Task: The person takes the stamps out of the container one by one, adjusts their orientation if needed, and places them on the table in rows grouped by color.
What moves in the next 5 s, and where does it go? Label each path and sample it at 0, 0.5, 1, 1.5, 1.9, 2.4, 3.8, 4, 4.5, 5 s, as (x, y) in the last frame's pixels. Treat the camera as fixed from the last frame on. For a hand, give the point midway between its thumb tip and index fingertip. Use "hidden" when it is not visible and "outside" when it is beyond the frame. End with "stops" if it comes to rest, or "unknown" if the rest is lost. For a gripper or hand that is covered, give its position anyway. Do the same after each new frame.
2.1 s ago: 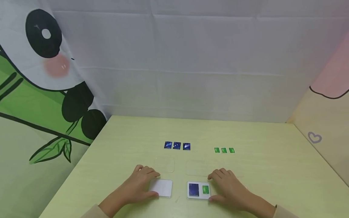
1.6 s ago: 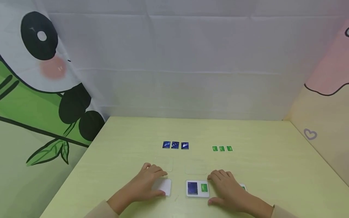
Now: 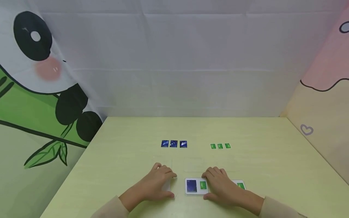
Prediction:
left hand: (171, 186) (174, 186) (178, 186) (180, 185) (182, 185) (182, 185) (188, 184) (188, 184) (188, 183) (188, 181)

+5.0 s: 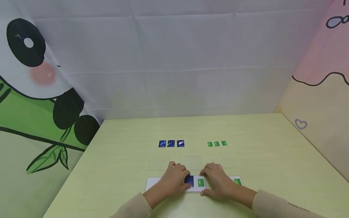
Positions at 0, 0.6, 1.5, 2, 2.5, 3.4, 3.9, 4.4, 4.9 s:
dark blue stamp: (189, 181) (187, 179) (185, 178) (184, 179) (181, 177) (174, 172) (171, 172) (170, 169) (168, 167)
left hand: (186, 180) (183, 177) (179, 174) (177, 175) (175, 172) (168, 167) (166, 166) (164, 164) (163, 162)

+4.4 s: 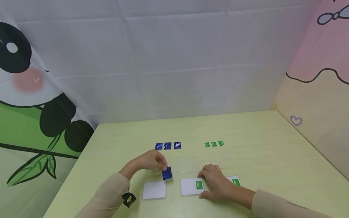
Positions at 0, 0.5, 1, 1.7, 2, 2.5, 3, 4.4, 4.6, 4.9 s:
dark blue stamp: (167, 173) (165, 171) (163, 169) (161, 166) (160, 166) (157, 165) (155, 163) (151, 159) stops
left hand: (161, 168) (160, 166) (157, 164) (156, 162) (155, 162) (152, 161) (149, 159) (146, 154) stops

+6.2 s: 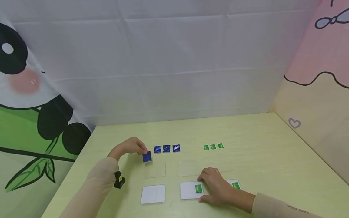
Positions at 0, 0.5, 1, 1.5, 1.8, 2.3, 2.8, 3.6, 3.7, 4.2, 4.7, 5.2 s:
left hand: (142, 153) (144, 150) (144, 151) (144, 150) (144, 149) (144, 146) (144, 145) (144, 150) (144, 151) (144, 156) (148, 159) (153, 162)

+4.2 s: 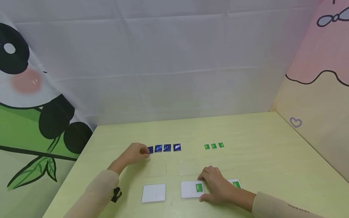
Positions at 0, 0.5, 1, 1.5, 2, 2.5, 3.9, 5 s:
left hand: (144, 155) (148, 158) (154, 161) (159, 166) (161, 168) (165, 168) (176, 176) (181, 182)

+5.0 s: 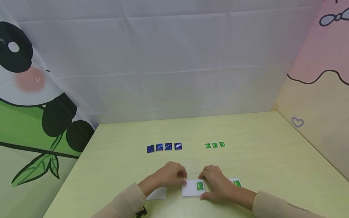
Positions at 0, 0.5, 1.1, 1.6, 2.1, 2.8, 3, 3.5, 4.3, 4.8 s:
left hand: (181, 181) (186, 182) (189, 182) (192, 183) (194, 184) (194, 185) (194, 184) (194, 185) (192, 180) (190, 180)

